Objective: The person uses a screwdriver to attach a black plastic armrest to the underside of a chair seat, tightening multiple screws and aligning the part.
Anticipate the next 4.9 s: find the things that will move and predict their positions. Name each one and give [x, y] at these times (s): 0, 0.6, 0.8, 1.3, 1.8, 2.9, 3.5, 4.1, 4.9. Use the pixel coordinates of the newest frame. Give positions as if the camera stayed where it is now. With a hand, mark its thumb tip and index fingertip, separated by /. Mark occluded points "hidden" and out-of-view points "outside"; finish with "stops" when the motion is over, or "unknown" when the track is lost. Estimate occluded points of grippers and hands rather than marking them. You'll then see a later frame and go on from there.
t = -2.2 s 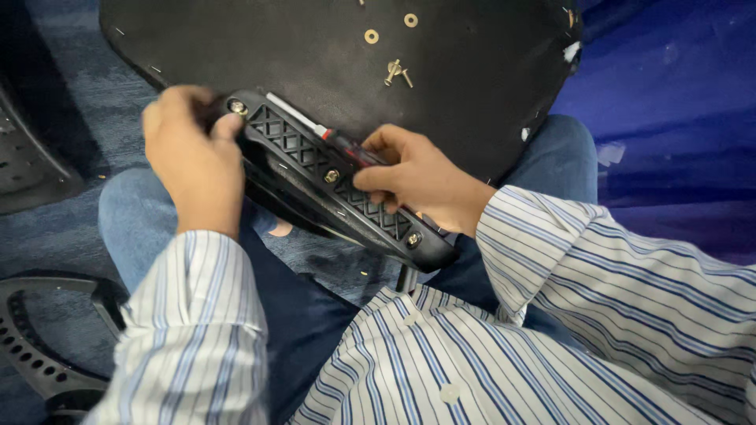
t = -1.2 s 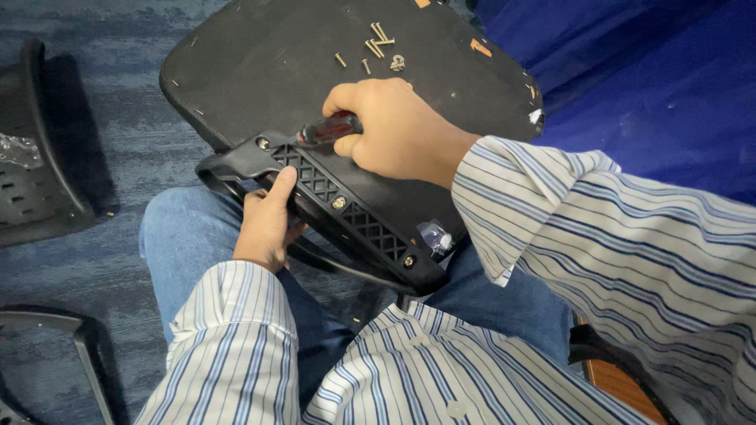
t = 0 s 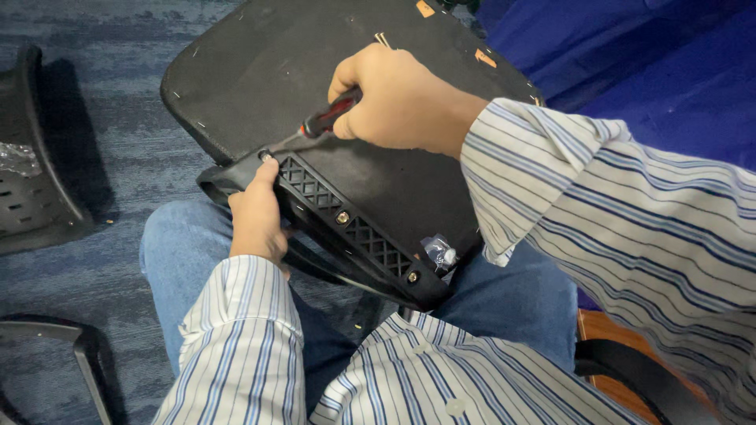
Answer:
red and black screwdriver: [321, 122] [294, 117] [261, 114] [264, 138] [268, 109] [270, 130] [276, 110] [269, 133] [272, 139]
left hand: [268, 158]/[256, 179] [273, 165]/[258, 189] [283, 176]/[284, 179] [293, 198]/[288, 189] [294, 204]/[293, 196] [274, 190]/[240, 176] [276, 195]/[246, 173] [282, 200]/[259, 170] [282, 201]/[265, 173]
right hand: [341, 131]/[339, 106] [327, 106]/[286, 70] [236, 101]/[238, 68] [221, 94]/[223, 71] [262, 107]/[242, 77] [244, 109]/[240, 61] [264, 103]/[262, 74] [255, 109]/[275, 81] [249, 113]/[251, 70]

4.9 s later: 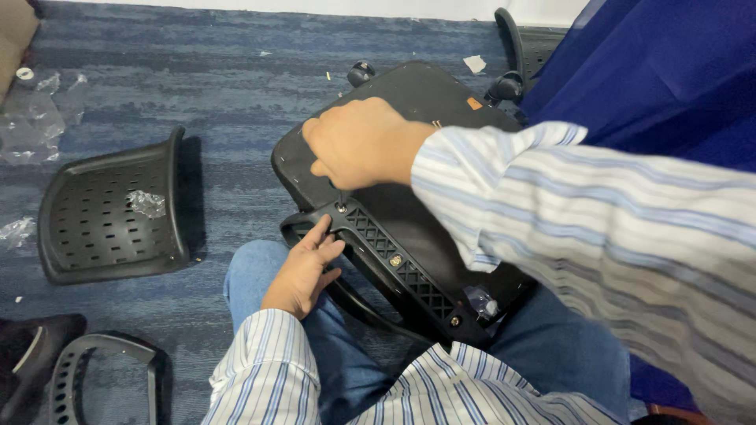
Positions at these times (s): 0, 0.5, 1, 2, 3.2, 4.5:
red and black screwdriver: [341, 192] [341, 184] [341, 179] [341, 177] [343, 178] [350, 164]
right hand: [327, 172]/[332, 140] [338, 170]/[349, 150] [369, 176]/[339, 161] [357, 181]/[348, 163] [327, 140]/[352, 135] [365, 162]/[357, 134]

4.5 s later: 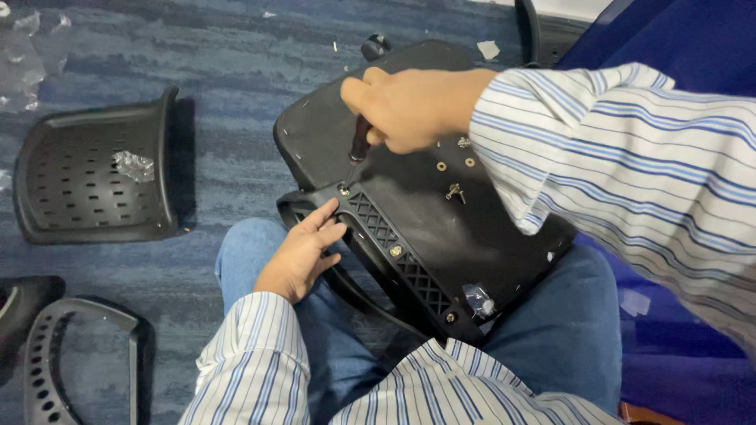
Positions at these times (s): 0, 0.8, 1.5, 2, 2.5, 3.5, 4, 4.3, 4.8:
red and black screwdriver: [360, 142] [347, 167] [347, 159] [368, 146] [348, 177] [340, 181] [349, 156] [345, 163] [380, 169]
right hand: [376, 141]/[370, 110] [325, 124]/[351, 120] [349, 155]/[358, 124] [378, 147]/[369, 119] [336, 142]/[358, 129] [321, 148]/[337, 138] [381, 158]/[355, 133] [353, 164]/[355, 138] [389, 150]/[414, 149]

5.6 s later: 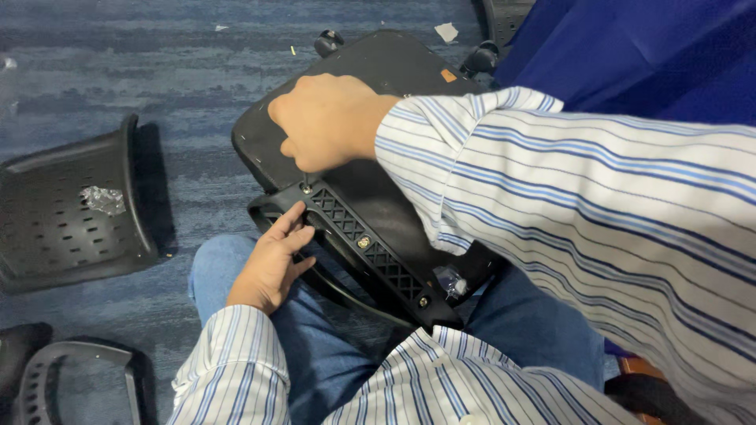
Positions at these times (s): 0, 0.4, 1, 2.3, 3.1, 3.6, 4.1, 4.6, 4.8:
red and black screwdriver: [305, 174] [304, 179] [391, 153] [385, 172] [369, 158] [361, 161] [362, 158] [361, 163] [348, 173]
black plastic armrest: [346, 254] [346, 255] [341, 230] [340, 217] stops
black chair seat: [387, 168] [387, 168] [391, 148] [385, 141] stops
left hand: [309, 230]/[302, 207] [311, 232]/[302, 207] [358, 252]/[326, 239] [365, 236]/[325, 199] [362, 238]/[321, 204] stops
right hand: [298, 151]/[304, 130] [285, 155]/[299, 139] [404, 142]/[418, 133] [391, 180]/[391, 148] [371, 146]/[369, 130] [363, 151]/[356, 139] [362, 145]/[362, 128] [358, 154]/[354, 136] [332, 159]/[330, 141]

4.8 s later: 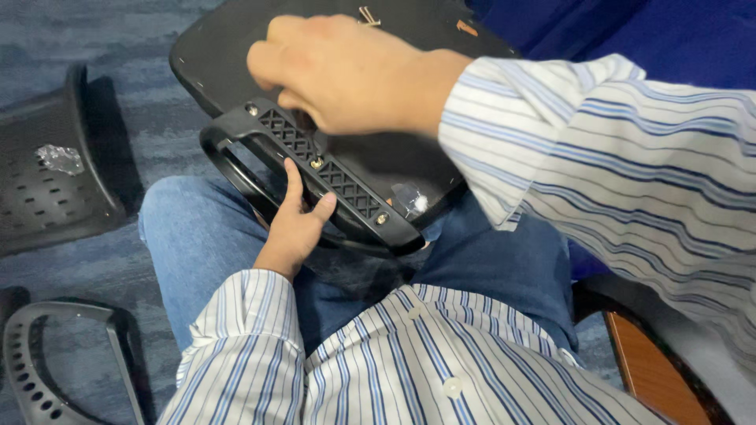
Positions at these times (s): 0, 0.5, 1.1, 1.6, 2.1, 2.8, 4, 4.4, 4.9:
red and black screwdriver: [306, 123] [309, 150] [320, 117] [317, 139] [322, 116] [305, 150] [433, 186] [420, 178] [376, 166]
black plastic armrest: [305, 177] [305, 183] [307, 176] [305, 183] [304, 178] [300, 181] [306, 159] stops
left hand: [334, 196]/[287, 162] [335, 201]/[288, 165] [338, 200]/[291, 164] [337, 203]/[288, 164] [337, 202]/[288, 165] [337, 202]/[288, 166] [361, 207]/[290, 157] [362, 208]/[290, 158] [369, 206]/[353, 190]
right hand: [285, 106]/[279, 83] [288, 121]/[285, 95] [332, 114]/[331, 83] [310, 129]/[327, 96] [327, 124]/[325, 100] [281, 115]/[308, 102] [432, 178]/[451, 173] [429, 186]/[416, 164] [390, 200]/[396, 163]

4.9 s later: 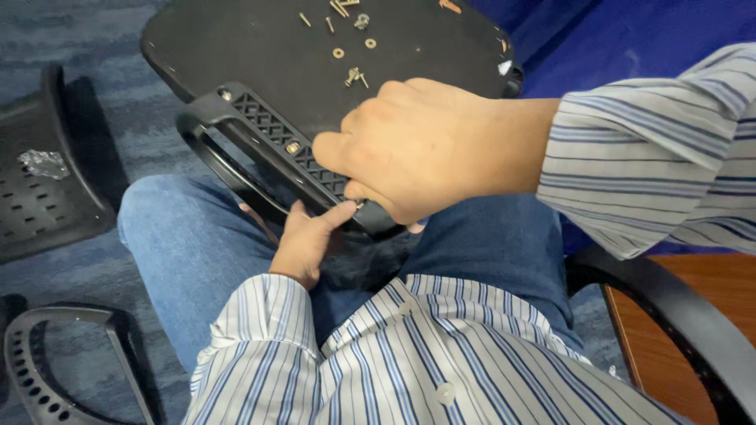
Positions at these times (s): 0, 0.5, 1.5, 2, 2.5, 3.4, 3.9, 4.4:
red and black screwdriver: [343, 167] [294, 158] [271, 159] [251, 175] [275, 149] [268, 142] [256, 150] [236, 161]
black plastic armrest: [282, 161] [239, 141] [230, 142] [226, 140] [232, 143] [231, 142] [228, 143] [218, 134]
black chair seat: [333, 68] [327, 66] [312, 61] [297, 64] [297, 64] [297, 64] [296, 70] [302, 64]
left hand: [349, 204]/[333, 188] [290, 191]/[271, 183] [289, 193]/[269, 183] [285, 195]/[262, 188] [292, 194]/[268, 188] [288, 195]/[267, 187] [280, 193]/[261, 185] [274, 195]/[254, 189]
right hand: [362, 200]/[365, 161] [300, 167]/[272, 144] [267, 175]/[259, 159] [250, 175]/[237, 168] [280, 179]/[239, 157] [260, 161]/[245, 132] [254, 173]/[232, 140] [226, 176]/[220, 147]

